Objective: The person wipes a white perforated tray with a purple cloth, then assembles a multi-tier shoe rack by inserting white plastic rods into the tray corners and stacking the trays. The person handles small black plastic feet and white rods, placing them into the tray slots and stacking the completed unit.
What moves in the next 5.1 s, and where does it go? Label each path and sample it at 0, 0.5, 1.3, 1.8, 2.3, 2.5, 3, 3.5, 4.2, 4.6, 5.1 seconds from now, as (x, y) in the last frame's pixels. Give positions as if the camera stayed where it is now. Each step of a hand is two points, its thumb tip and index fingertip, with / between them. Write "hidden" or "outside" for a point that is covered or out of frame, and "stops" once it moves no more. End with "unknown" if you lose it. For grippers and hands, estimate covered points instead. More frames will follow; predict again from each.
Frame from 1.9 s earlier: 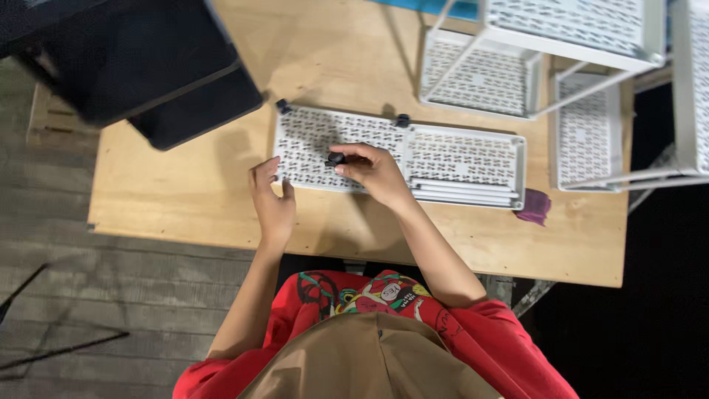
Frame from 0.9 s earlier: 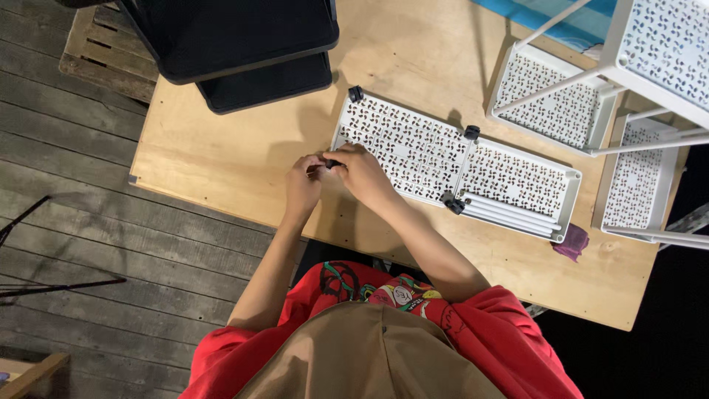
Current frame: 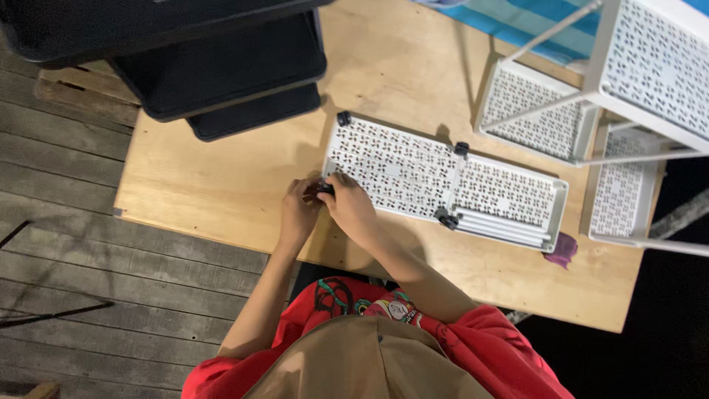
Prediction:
black caster wheel: (323, 188) (325, 190) (331, 187) (319, 176) (316, 170) (323, 161) (334, 126) hidden hidden hidden hidden
white perforated tray with wheels: (392, 170) (392, 170) (394, 167) (390, 164) (390, 168) (396, 170) (396, 187) (381, 178) (391, 181) stops
white plastic rod: (502, 219) (502, 219) (502, 219) (502, 219) (502, 219) (502, 219) (502, 219) (502, 219) (502, 219) (502, 219) (516, 220)
left hand: (321, 197)/(319, 179) (331, 201)/(317, 171) (338, 198)/(325, 166) (324, 185)/(314, 165) (320, 172)/(311, 170) (323, 170)/(317, 169) (323, 166)/(323, 141) (310, 155)/(312, 137) (402, 181)/(411, 164) (472, 217)/(485, 211) (476, 223)/(479, 216)
right hand: (319, 195)/(329, 183) (441, 193)/(454, 175) (424, 224)/(438, 200) (430, 224)/(457, 192) (439, 225)/(471, 193) (452, 216)/(489, 192) (470, 173)/(476, 163) (442, 200)/(450, 177) (489, 226)/(495, 208) (517, 244)/(525, 227) (511, 241)/(524, 223)

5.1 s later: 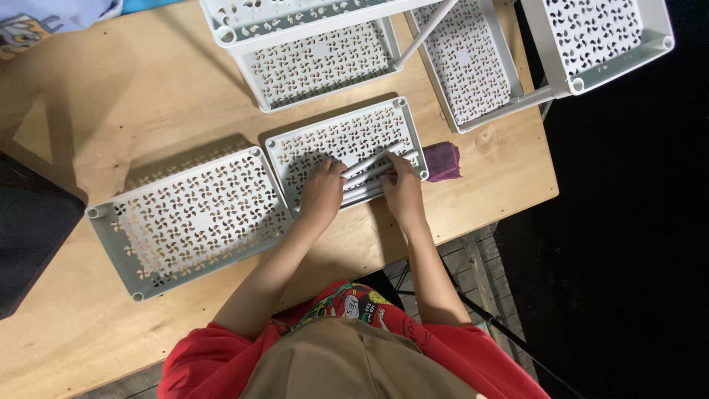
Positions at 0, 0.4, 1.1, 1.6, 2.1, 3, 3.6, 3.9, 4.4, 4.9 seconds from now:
white plastic rod: (368, 161) (380, 155) (262, 148) (227, 150) (225, 150) (221, 126) stops
white plastic rod: (370, 173) (370, 173) (370, 173) (370, 173) (370, 173) (370, 173) (355, 176) (352, 167) (385, 178) (315, 211)
left hand: (344, 181)/(344, 172) (350, 176)/(350, 170) (283, 198)/(246, 164) (287, 197)/(253, 161) (286, 196)/(252, 162) (292, 193)/(277, 169) (329, 189)/(326, 177) (327, 185)/(327, 175) (336, 199)/(334, 186) (291, 226)/(267, 194)
right hand: (386, 179)/(389, 152) (379, 167)/(396, 144) (267, 150)/(266, 137) (242, 149)/(249, 136) (242, 150)/(244, 136) (367, 159)/(360, 151) (388, 165)/(386, 159) (382, 158)/(381, 149) (356, 188)/(353, 173) (307, 211)/(304, 203)

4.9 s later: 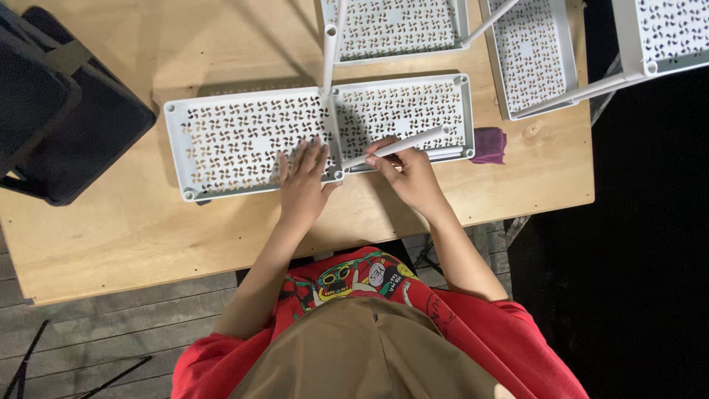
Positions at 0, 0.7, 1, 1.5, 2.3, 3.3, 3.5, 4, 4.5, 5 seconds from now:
white perforated tray with wheels: (259, 143) (261, 125) (262, 123) (266, 133) stops
white plastic rod: (395, 146) (349, 139) (348, 143) (356, 141) (363, 152) stops
white plastic rod: (438, 152) (438, 152) (438, 152) (438, 152) (438, 152) (443, 132) (440, 133) (463, 118) (495, 139) (456, 190)
left hand: (340, 184)/(325, 148) (332, 162)/(338, 142) (329, 159)/(338, 144) (326, 163)/(338, 141) (349, 174)/(335, 153) (395, 156)/(405, 145) (400, 156)/(404, 144) (406, 150)/(411, 141) (426, 163)/(430, 154) (384, 192)/(388, 182)
right hand: (371, 161)/(370, 152) (345, 151)/(351, 143) (339, 149)/(349, 146) (343, 151)/(346, 143) (425, 170)/(408, 155) (454, 145)/(448, 133) (452, 144)/(446, 134) (468, 129)/(486, 117) (439, 162)/(438, 153) (416, 195)/(420, 186)

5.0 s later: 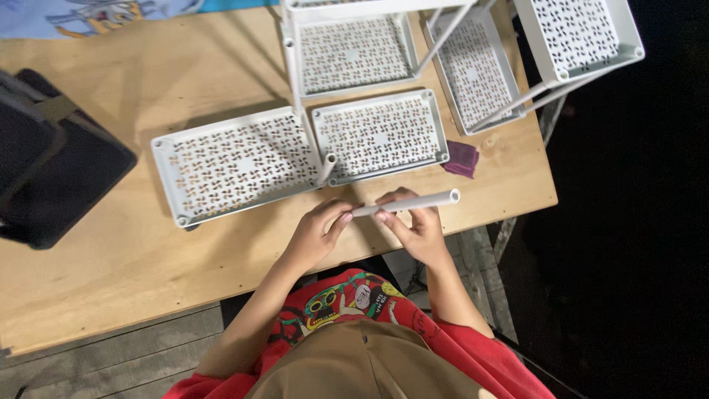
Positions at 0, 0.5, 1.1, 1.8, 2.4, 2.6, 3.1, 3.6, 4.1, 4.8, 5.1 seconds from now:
white plastic rod: (405, 204) (334, 241) (227, 172) (133, 137) (122, 137) (119, 138) (135, 130) (110, 119) stops
left hand: (351, 216)/(355, 206) (302, 233)/(306, 227) (173, 211)/(163, 189) (169, 176)/(149, 154) (174, 179)/(155, 159) (172, 179)/(153, 159) (172, 177)/(153, 155) (159, 198)/(132, 185) (317, 225)/(319, 218) (367, 194)/(367, 182) (371, 193)/(367, 187)
right hand: (379, 215)/(381, 207) (312, 245)/(300, 234) (223, 183)/(219, 172) (145, 154)/(146, 146) (141, 156)/(152, 146) (144, 158)/(144, 150) (148, 158)/(154, 148) (198, 195)/(176, 154) (375, 179)/(369, 169) (420, 178)/(406, 166) (407, 169)/(398, 157)

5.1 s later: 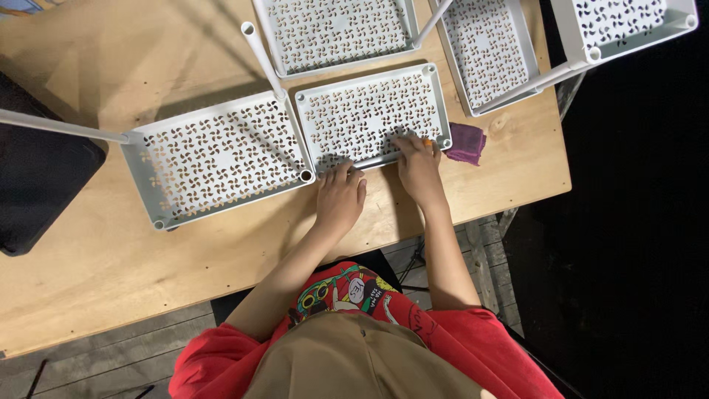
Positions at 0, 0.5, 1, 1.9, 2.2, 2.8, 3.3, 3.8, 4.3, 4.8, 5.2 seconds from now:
white plastic rod: (377, 161) (369, 165) (401, 155) (411, 194) (329, 217) (141, 207) (124, 217) (120, 231) (138, 231) (135, 234) (138, 238)
left hand: (363, 183)/(359, 176) (362, 183)/(356, 170) (359, 181)/(368, 161) (341, 224)/(346, 213) (243, 237)/(242, 224) (182, 222)/(134, 207) (190, 217)/(163, 203) (191, 221)/(170, 208) (194, 223)/(175, 211) stops
right hand: (403, 156)/(394, 141) (377, 162)/(388, 155) (398, 161)/(395, 150) (365, 212)/(364, 206) (295, 229)/(291, 221) (144, 226)/(135, 214) (140, 230)/(138, 217) (138, 235)/(144, 216) (161, 232)/(155, 223) (160, 235)/(155, 223) (164, 231)/(159, 224)

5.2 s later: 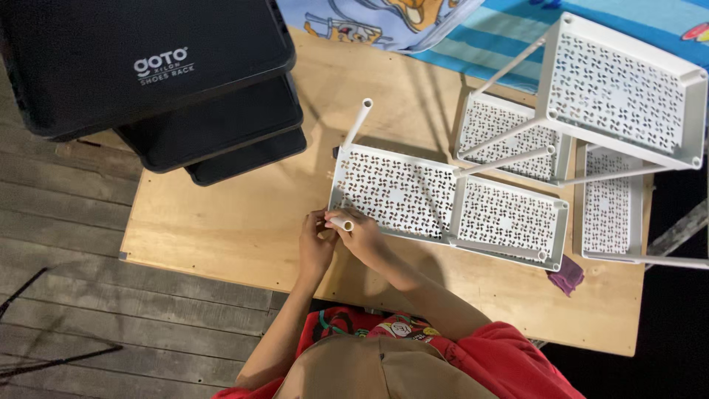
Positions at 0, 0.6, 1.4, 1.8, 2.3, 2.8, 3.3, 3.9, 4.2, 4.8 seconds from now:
white perforated tray: (507, 222) (507, 222) (507, 222) (507, 222) (500, 226) (522, 230) (605, 248) (657, 251) (622, 237) (505, 198)
left hand: (338, 228)/(329, 213) (339, 233)/(319, 213) (472, 298)/(476, 292) (475, 272)/(489, 260) (465, 261)/(478, 254) (471, 267)/(489, 261) (537, 285)/(563, 285) (554, 311)/(604, 301) (521, 305)/(568, 295) (431, 271)/(465, 266)
right hand: (330, 224)/(329, 217) (357, 232)/(356, 206) (555, 285)/(557, 277) (549, 272)/(553, 260) (526, 265)/(555, 263) (567, 280)/(581, 275) (668, 327)/(688, 329) outside outside (596, 281)/(612, 273)

